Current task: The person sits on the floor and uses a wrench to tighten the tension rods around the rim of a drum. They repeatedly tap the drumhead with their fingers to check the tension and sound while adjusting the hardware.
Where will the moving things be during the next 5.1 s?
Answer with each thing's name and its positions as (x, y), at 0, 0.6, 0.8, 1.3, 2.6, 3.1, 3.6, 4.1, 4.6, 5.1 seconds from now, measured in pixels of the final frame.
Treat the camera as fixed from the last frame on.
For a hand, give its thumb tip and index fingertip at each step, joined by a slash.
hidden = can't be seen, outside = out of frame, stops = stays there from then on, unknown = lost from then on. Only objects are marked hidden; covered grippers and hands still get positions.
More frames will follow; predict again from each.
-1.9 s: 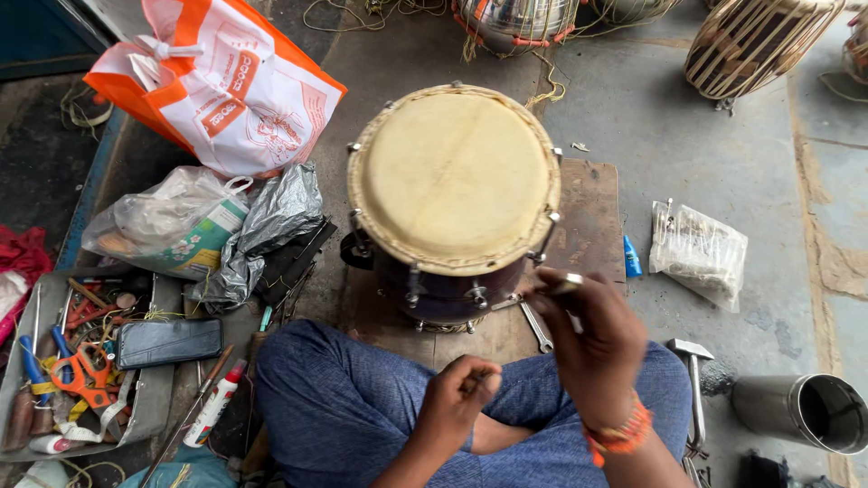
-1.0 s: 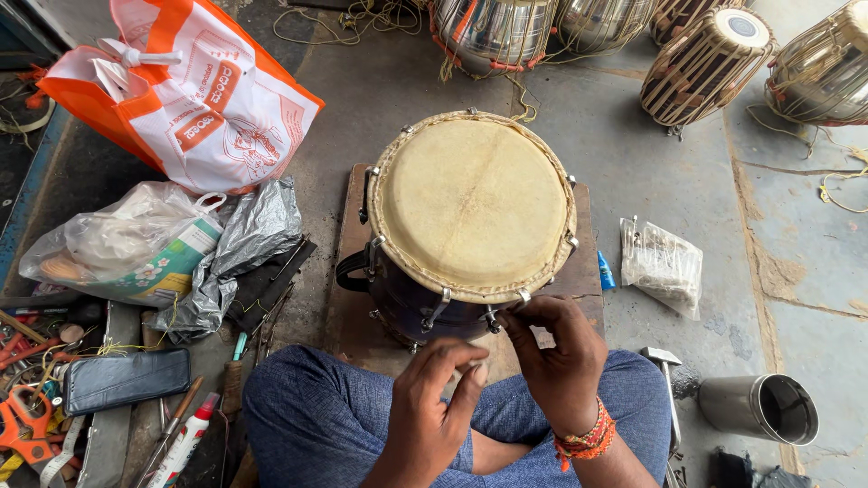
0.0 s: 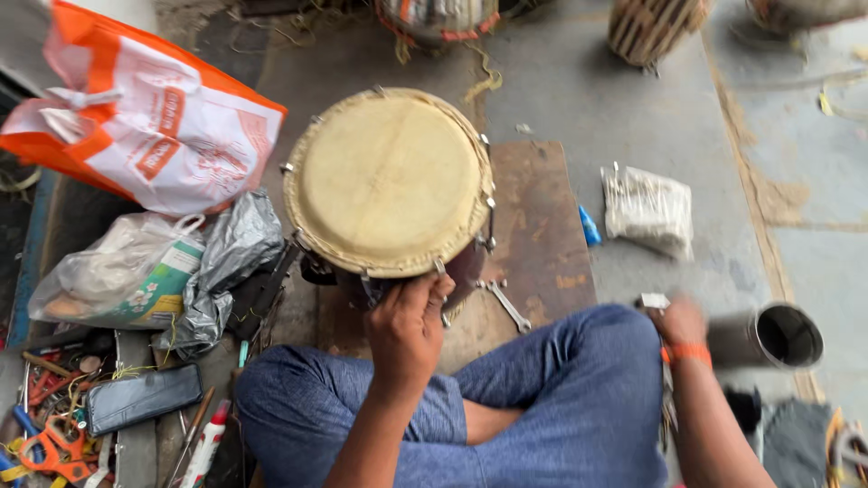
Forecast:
small steel hammer: (655, 306) (633, 233) (598, 247) (555, 236) (547, 262) stops
hooked metal tension rod: (441, 270) (452, 266) (456, 266) (461, 266) (421, 287) (423, 283) stops
left hand: (447, 281)/(440, 274) (457, 277)/(448, 272) (459, 278)/(451, 272) (459, 280)/(455, 273) (439, 296)/(429, 294) (440, 291)/(430, 285) stops
right hand: (613, 286)/(646, 286) (636, 258)/(637, 249) (591, 295)/(583, 263) (564, 265)/(552, 222) (462, 318)/(466, 306) (432, 321)/(445, 298) (435, 315)/(450, 303) (428, 322)/(439, 306) (445, 309)/(452, 290) (453, 313)/(462, 282)

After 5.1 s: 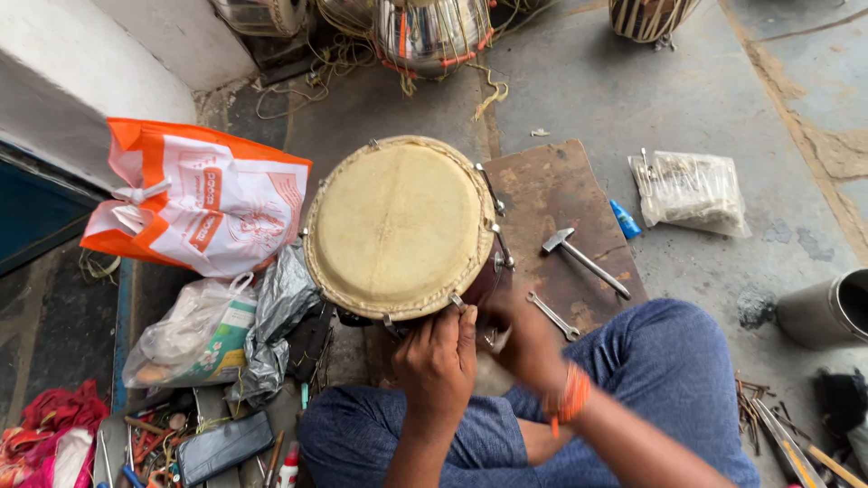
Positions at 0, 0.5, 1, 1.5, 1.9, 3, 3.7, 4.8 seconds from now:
silver open-ended wrench: (553, 316) hidden hidden hidden hidden (543, 286) hidden hidden
hooked metal tension rod: (457, 301) (460, 300) (463, 299) (475, 291) (476, 290) (446, 301) stops
left hand: (472, 312)/(462, 305) (474, 310)/(463, 309) (477, 309)/(467, 305) (484, 304)/(475, 301) (484, 306)/(474, 299) (481, 320)/(401, 233) (482, 307)/(434, 261) (479, 301)/(436, 266)
right hand: (492, 330)/(494, 297) (523, 288)/(532, 264) (526, 308)/(514, 275) (487, 332)/(483, 311) (497, 328)/(498, 312) (527, 302)/(529, 299) (471, 360)/(450, 360) (461, 363)/(438, 359)

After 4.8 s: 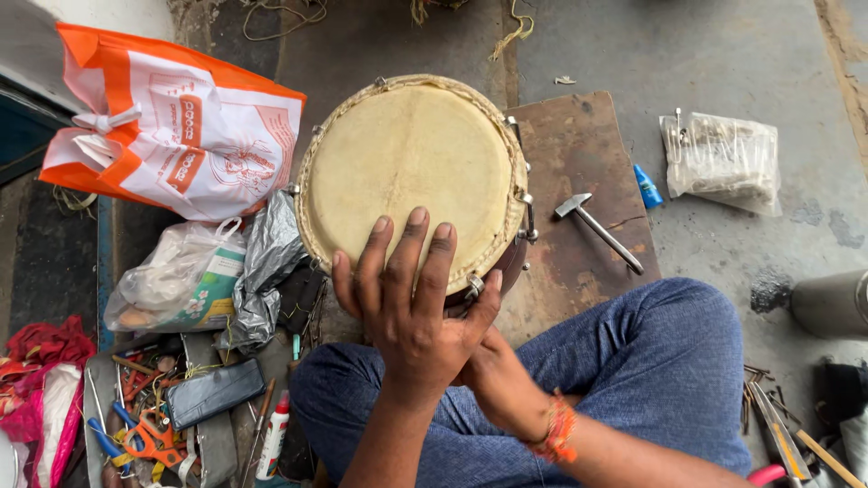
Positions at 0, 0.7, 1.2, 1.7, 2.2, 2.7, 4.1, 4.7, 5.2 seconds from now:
silver open-ended wrench: hidden hidden (527, 373) (517, 334) (494, 366) (470, 400) hidden (455, 395) (520, 312)
left hand: (493, 275)/(449, 235) (483, 299)/(443, 254) (488, 289)/(446, 239) (489, 297)/(447, 249) (481, 295)/(441, 247) (485, 293)/(446, 248) (497, 285)/(461, 238) (497, 284)/(460, 240) (502, 279)/(466, 239)
right hand: (463, 333)/(438, 325) (451, 358)/(431, 348) (527, 393)/(507, 391) (513, 340)/(525, 373) (451, 340)/(428, 331) (467, 389)/(455, 402) (455, 325)/(432, 316) (465, 367)/(448, 364) (530, 324)/(531, 334)

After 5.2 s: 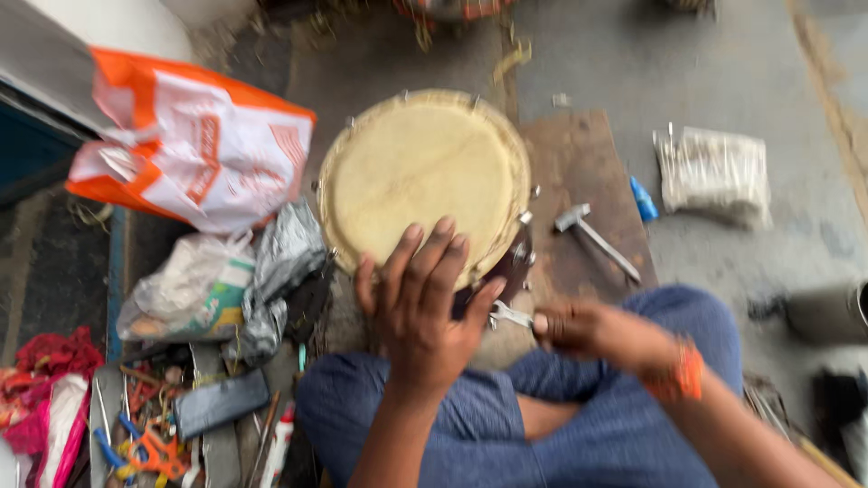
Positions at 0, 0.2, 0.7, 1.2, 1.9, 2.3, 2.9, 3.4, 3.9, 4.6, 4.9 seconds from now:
dark drum with cream drumhead: (425, 203) (427, 204) (437, 201) (454, 222) (450, 221) (453, 212) (456, 213) (452, 213) (454, 215) (450, 218) (448, 221)
silver open-ended wrench: (522, 319) (500, 390) (532, 324) (534, 379) (544, 372) (493, 372) (550, 327) (543, 356) (534, 390) (536, 375) (540, 378)
left hand: (503, 280)/(469, 242) (504, 281)/(467, 240) (500, 280)/(477, 245) (456, 310)/(437, 250) (532, 327)/(477, 221) (533, 301)/(482, 221) (529, 293)/(490, 232) (530, 293)/(483, 234) (530, 293)/(486, 238) (518, 290)/(481, 245) (512, 298)/(477, 252)
right hand: (532, 329)/(533, 341) (501, 383)/(482, 380) (532, 340)/(543, 368) (547, 384)/(556, 411) (543, 392)/(554, 411) (487, 382)/(476, 383) (556, 343)/(571, 368) (484, 342)/(459, 323) (529, 391)/(514, 392) (529, 387)/(512, 382) (479, 362)/(457, 338)

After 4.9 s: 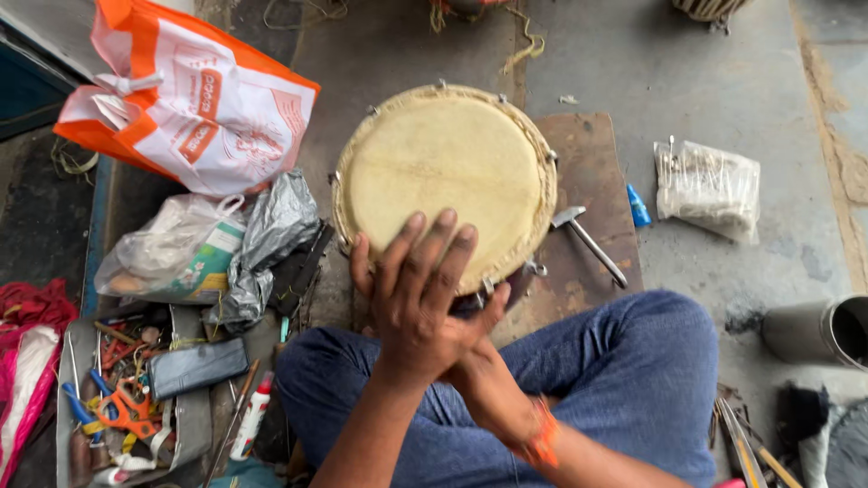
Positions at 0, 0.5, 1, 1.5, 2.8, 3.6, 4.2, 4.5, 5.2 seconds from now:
dark drum with cream drumhead: (445, 203) (445, 201) (422, 208) stops
silver open-ended wrench: (518, 370) (524, 375) (544, 302) stops
hooked metal tension rod: hidden hidden hidden hidden hidden (366, 318) hidden hidden (387, 331)
left hand: (501, 286)/(471, 237) (483, 291)/(459, 239) (408, 297)/(330, 211) (437, 301)/(429, 254) (315, 329)/(311, 325) (368, 332)/(362, 329) (285, 320)/(280, 317) (301, 315)/(299, 314) (398, 349)/(396, 333)
right hand: (461, 348)/(441, 323) (523, 367)/(503, 358) (578, 231)/(580, 226) (651, 127)/(658, 119) (593, 280)/(602, 272) (460, 356)/(444, 331) (519, 361)/(522, 356) (523, 367)/(524, 362) (460, 382)/(451, 351)

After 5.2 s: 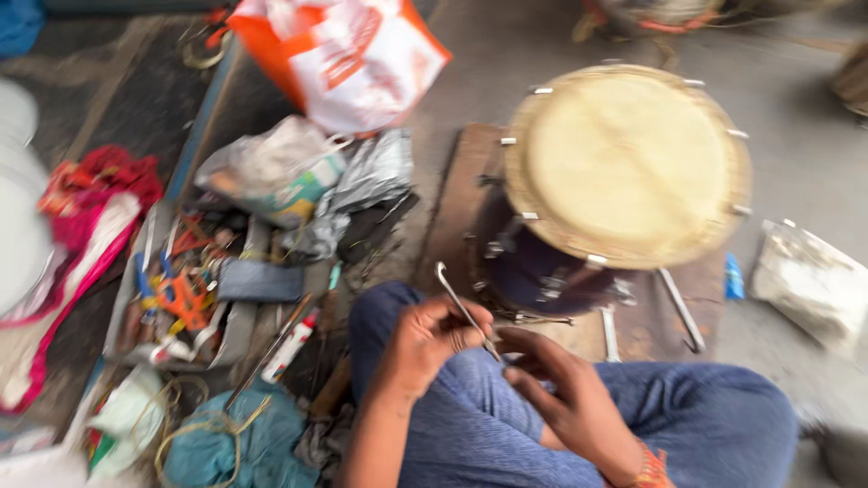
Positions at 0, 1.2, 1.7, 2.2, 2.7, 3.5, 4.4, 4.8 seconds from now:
hooked metal tension rod: (468, 313) (500, 338) (471, 327) (470, 325) (495, 340) (532, 352) (584, 391) (579, 393)
left hand: (480, 335)/(482, 318) (513, 341)/(495, 345) (480, 322)/(460, 332) (490, 332)/(482, 333) (508, 340)/(500, 340) (543, 355)/(535, 355) (606, 408)/(583, 399) (607, 410)/(579, 401)
right hand: (523, 388)/(518, 355) (496, 382)/(514, 361) (471, 369)/(489, 357) (481, 378)/(493, 355) (524, 434)/(538, 364) (567, 450)/(578, 388) (556, 436)/(572, 406) (558, 445)/(567, 401)

